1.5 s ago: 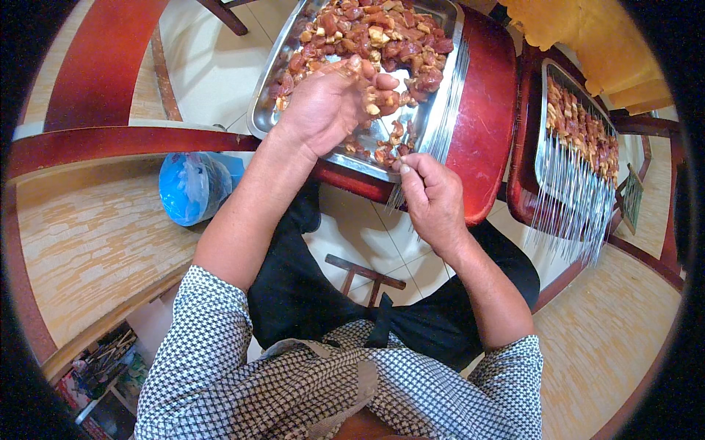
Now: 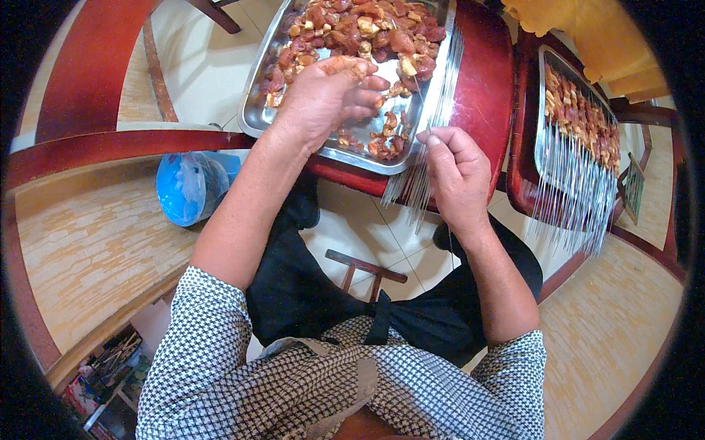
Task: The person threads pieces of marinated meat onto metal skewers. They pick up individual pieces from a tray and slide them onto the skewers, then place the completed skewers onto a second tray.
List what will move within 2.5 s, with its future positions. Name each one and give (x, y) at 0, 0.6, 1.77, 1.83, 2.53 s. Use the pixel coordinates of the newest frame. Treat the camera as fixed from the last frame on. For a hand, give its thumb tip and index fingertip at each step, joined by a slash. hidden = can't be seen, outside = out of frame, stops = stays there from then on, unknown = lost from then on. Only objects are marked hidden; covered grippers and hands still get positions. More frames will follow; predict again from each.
metal skewer with meat pieces: (422, 110) (411, 116) (415, 121) (415, 121) (406, 126)
piece of marinated meat: (359, 71) (382, 87) (388, 97) stops
left hand: (362, 66)/(372, 68) (369, 72)/(379, 74) (390, 89)/(397, 98) (390, 91)/(397, 100) (391, 100)/(395, 105)
right hand: (432, 142)/(421, 143) (428, 144)/(418, 145) (426, 144)/(417, 146) (425, 145)/(416, 147) (416, 149)/(410, 149)

